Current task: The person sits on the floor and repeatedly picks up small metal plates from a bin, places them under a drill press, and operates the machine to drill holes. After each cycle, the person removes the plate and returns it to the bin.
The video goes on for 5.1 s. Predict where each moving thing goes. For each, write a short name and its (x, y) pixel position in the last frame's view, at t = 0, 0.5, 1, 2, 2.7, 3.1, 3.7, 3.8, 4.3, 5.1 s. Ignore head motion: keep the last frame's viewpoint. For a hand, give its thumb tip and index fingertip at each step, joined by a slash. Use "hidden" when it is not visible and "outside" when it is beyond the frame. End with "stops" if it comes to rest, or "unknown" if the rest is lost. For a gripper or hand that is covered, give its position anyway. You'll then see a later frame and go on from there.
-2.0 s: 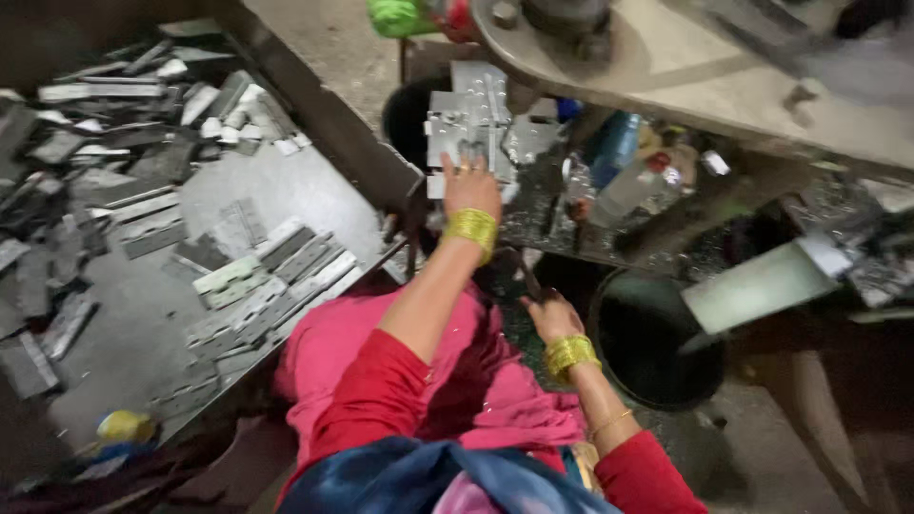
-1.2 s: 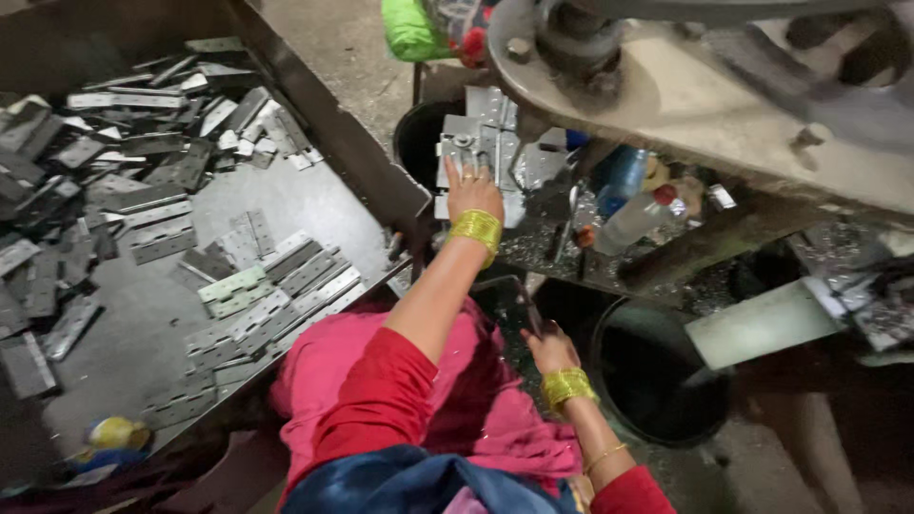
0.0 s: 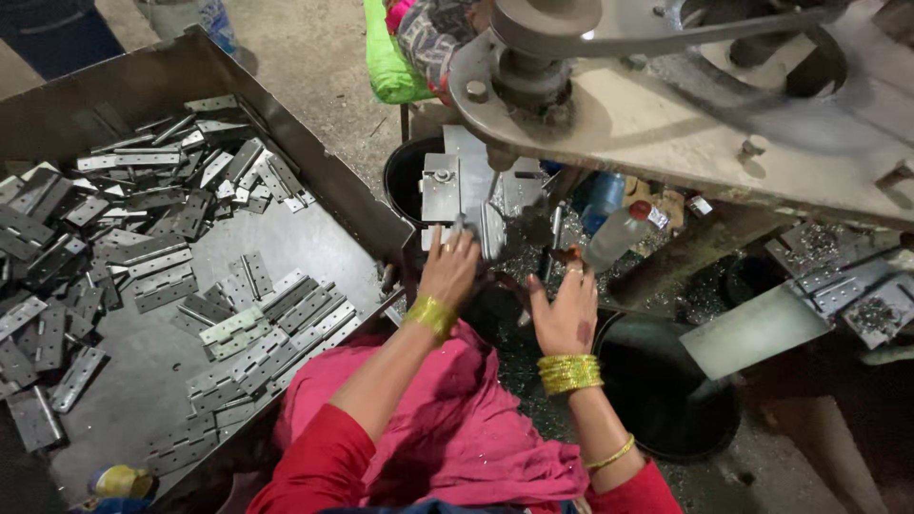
bent metal drill press lever: (517, 286) (522, 288) (524, 331) (527, 326) (529, 336) (528, 305) (526, 305) (505, 291) (526, 289) (521, 291)
steel hinge plate: (493, 228) (487, 219) (477, 213) (461, 198) (474, 176) stops
steel hinge plate: hidden hidden hidden hidden (297, 300) (297, 300) (322, 296) (328, 291) (430, 298) (478, 218)
steel hinge plate: hidden hidden hidden hidden (308, 312) (308, 312) (331, 304) (333, 299) (458, 314) hidden
left hand: (468, 259)/(472, 244) (494, 237)/(490, 229) (490, 238)/(478, 233) (483, 226)/(477, 209) (493, 209)/(481, 197) (407, 282)/(409, 267) (321, 305)/(320, 301) (335, 310)/(333, 300) (432, 302)/(435, 284) (490, 239)/(481, 233)
right hand: (530, 278)/(570, 259) (530, 281)/(546, 276) (518, 343)/(534, 338) (527, 341)/(544, 338) (531, 345)/(547, 342) (540, 345)/(561, 339) (534, 347)/(552, 324) (493, 335)/(508, 301) (470, 323)/(471, 295) (532, 322)/(545, 321)

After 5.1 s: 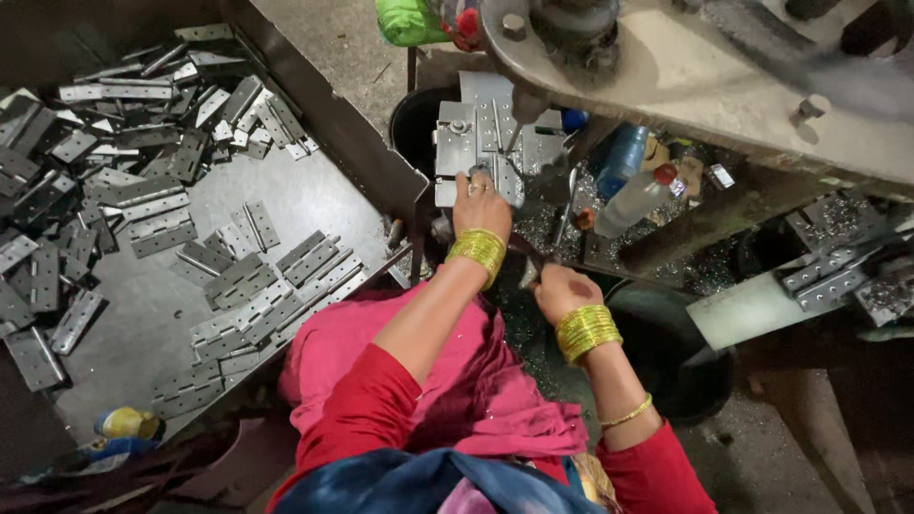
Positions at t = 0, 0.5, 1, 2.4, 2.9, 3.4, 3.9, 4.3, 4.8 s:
bent metal drill press lever: (528, 253) (536, 270) (539, 286) (533, 255) (535, 297) (534, 296) (538, 284) (541, 279) (542, 264)
steel hinge plate: (496, 123) (490, 113) (499, 98) hidden hidden hidden hidden hidden hidden
steel hinge plate: (490, 174) (485, 161) (490, 142) (497, 82) (497, 82) (497, 82) hidden hidden hidden
steel hinge plate: hidden hidden hidden (503, 171) (495, 165) (487, 152) (479, 143) (492, 137) (494, 130)
left hand: (501, 197)/(491, 190) (501, 188)/(490, 174) (497, 180)/(489, 172) (509, 188)/(504, 174) (511, 193)/(496, 184) (502, 185)/(492, 174) (500, 185)/(494, 170) (501, 178)/(495, 163) (503, 165)/(495, 150)
right hand: (538, 284)/(551, 283) (535, 312)/(553, 315) (533, 312)/(554, 318) (534, 287)/(550, 283) (531, 305)/(550, 304) (534, 304)/(551, 303) (532, 308)/(544, 307) (534, 309)/(552, 306) (542, 301)/(557, 299)

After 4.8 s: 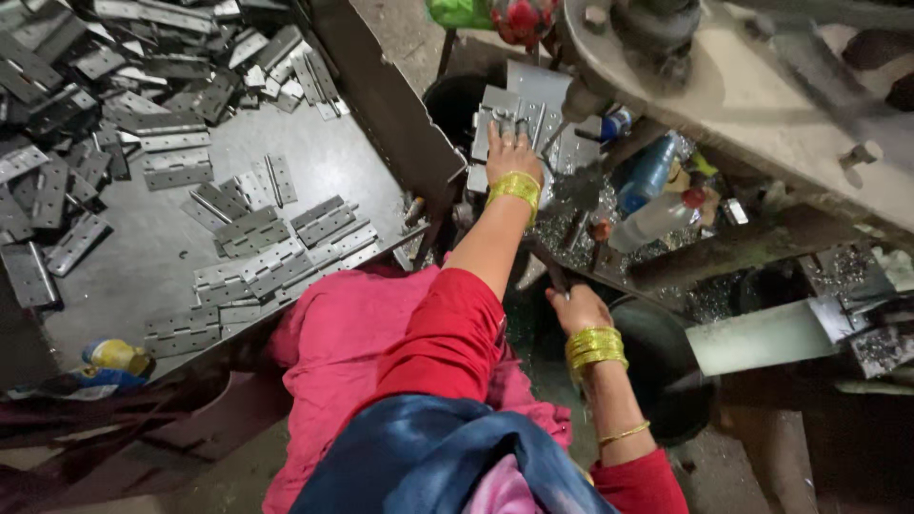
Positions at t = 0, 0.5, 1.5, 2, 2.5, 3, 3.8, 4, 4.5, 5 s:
bent metal drill press lever: (550, 267) (547, 264) (553, 256) (552, 257) (551, 258) (550, 260) (537, 265) (531, 298) (534, 291) (542, 274)
steel hinge plate: (530, 126) (537, 126) (537, 126) (537, 126) (537, 126) (537, 126) (532, 89) (535, 84) (530, 83) (530, 78)
steel hinge plate: (320, 214) (320, 214) (326, 202) (352, 201) (423, 236) (528, 174) (520, 148) (523, 139) (518, 128) (524, 118)
steel hinge plate: (327, 227) (327, 227) (345, 213) (369, 210) (449, 234) hidden hidden hidden hidden hidden
left hand: (531, 162)/(525, 146) (426, 216)/(430, 202) (345, 223)/(332, 188) (358, 218)/(345, 204) (424, 254)/(431, 242) (535, 215)/(528, 196) (525, 187)/(514, 172) (526, 179)/(516, 154) (520, 166)/(516, 155) (525, 154)/(520, 133)
right hand: (544, 303)/(558, 303) (556, 312)/(565, 313) (549, 299)/(571, 287) (438, 247)/(440, 229) (458, 262)/(465, 229) (562, 293)/(563, 287) (534, 305)/(546, 304) (536, 303)/(550, 306) (533, 309)/(548, 319) (533, 308)/(548, 313)

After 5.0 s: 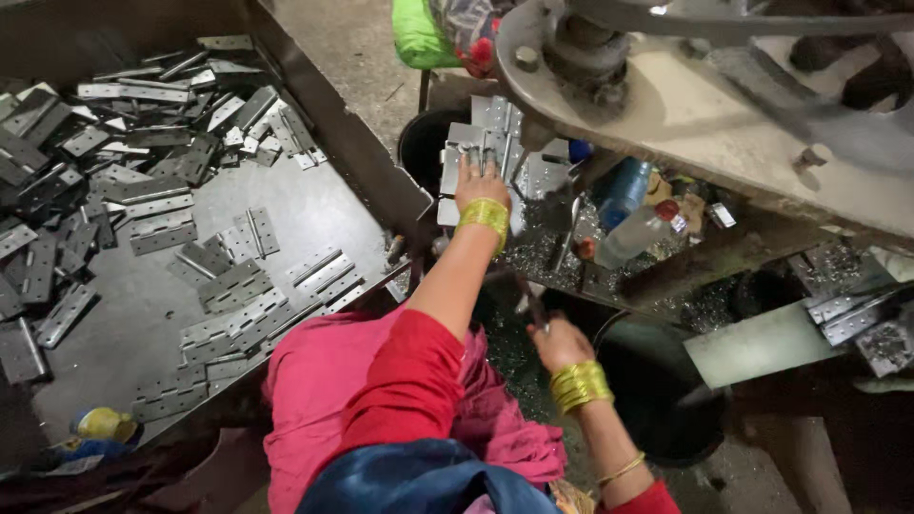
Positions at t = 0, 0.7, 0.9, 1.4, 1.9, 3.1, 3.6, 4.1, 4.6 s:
bent metal drill press lever: (533, 301) (523, 276) (528, 275) (521, 271) (534, 294) (532, 312) (537, 295) (533, 258) hidden
steel hinge plate: hidden (503, 215) (519, 186) (496, 202) (491, 183) (488, 158) (502, 157) stops
steel hinge plate: hidden hidden hidden hidden hidden hidden (331, 262) (387, 282) (478, 226)
steel hinge plate: hidden hidden hidden hidden hidden hidden (346, 276) (405, 272) (508, 236)
left hand: (500, 185)/(494, 165) (490, 240)/(495, 230) (521, 212)/(531, 199) (504, 231)/(492, 227) (506, 218)/(498, 215) (496, 201)/(494, 185) (340, 266)/(326, 255) (380, 283)/(378, 268) (456, 240)/(468, 222)
right hand: (526, 338)/(543, 342) (544, 304)/(547, 299) (542, 298)/(545, 304) (525, 305)/(541, 306) (526, 328)/(546, 328) (530, 340)/(546, 345) (543, 345)/(554, 346) (428, 305)/(436, 277) (517, 264)/(527, 242)

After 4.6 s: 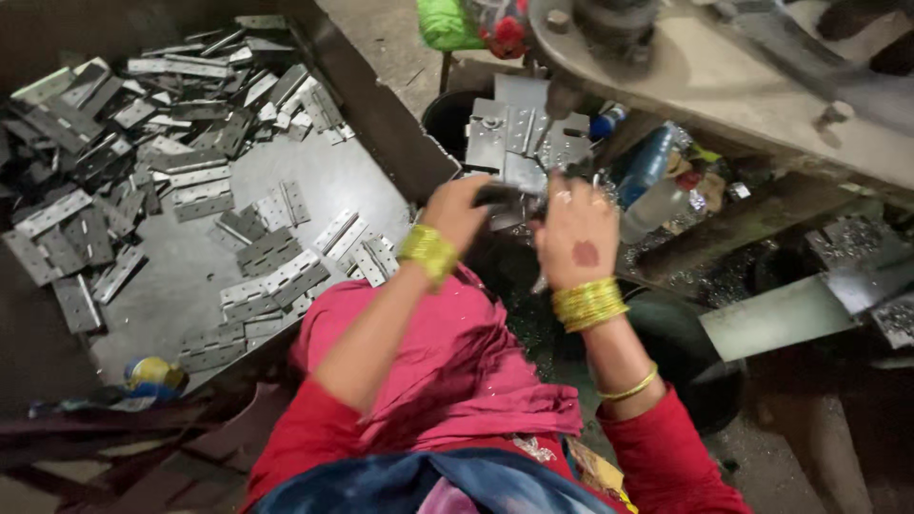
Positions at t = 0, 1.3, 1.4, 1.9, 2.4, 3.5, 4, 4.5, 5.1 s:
bent metal drill press lever: hidden (548, 291) (555, 282) (555, 272) (548, 299) (549, 251) (544, 246) (553, 278) (546, 298)
steel hinge plate: (503, 197) (508, 158) (514, 160) (517, 138) (522, 130) (520, 89) stops
steel hinge plate: (531, 207) hidden hidden hidden hidden (552, 154) (516, 178) (516, 169) (517, 151)
left hand: (480, 212)/(492, 195) (528, 194)/(518, 183) (529, 193)/(517, 182) (524, 176)/(516, 171) (528, 171)/(522, 159) (554, 180)/(556, 172) (525, 205)/(515, 203) (529, 197)/(518, 185) (531, 187)/(518, 174)
right hand: (541, 232)/(550, 211) (551, 310)/(567, 312) (547, 313)/(562, 316) (547, 315)/(564, 317) (551, 310)/(566, 311) (561, 270)/(563, 279) (550, 281)/(565, 280) (546, 312)/(563, 314) (548, 305)/(563, 308)

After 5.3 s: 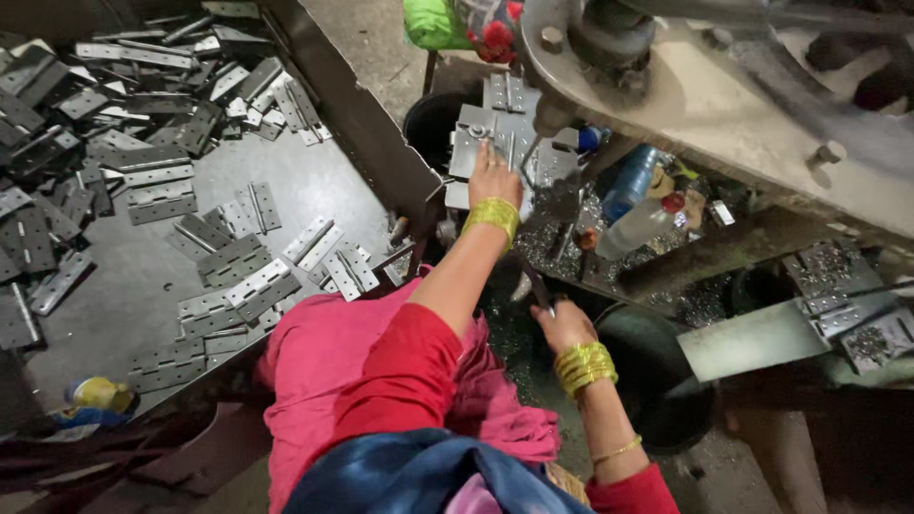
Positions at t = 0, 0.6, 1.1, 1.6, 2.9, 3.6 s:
bent metal drill press lever: (536, 283) (530, 306) (529, 285) (525, 285) (525, 270) (522, 311)
steel hinge plate: (504, 150) (512, 138) (511, 142) (511, 142) (511, 142) (512, 118)
steel hinge plate: hidden hidden (344, 262) (369, 260) (497, 192) (502, 164)
left hand: (513, 183)/(501, 173) (518, 183)/(507, 162) (365, 257)/(333, 247) (350, 259)/(347, 247) (504, 221)/(496, 220) (514, 204)/(502, 183)
right hand: (525, 321)/(539, 324) (531, 323)/(546, 316) (530, 324)/(547, 318) (529, 320)/(544, 318) (524, 301)/(543, 299) (527, 320)/(543, 315)

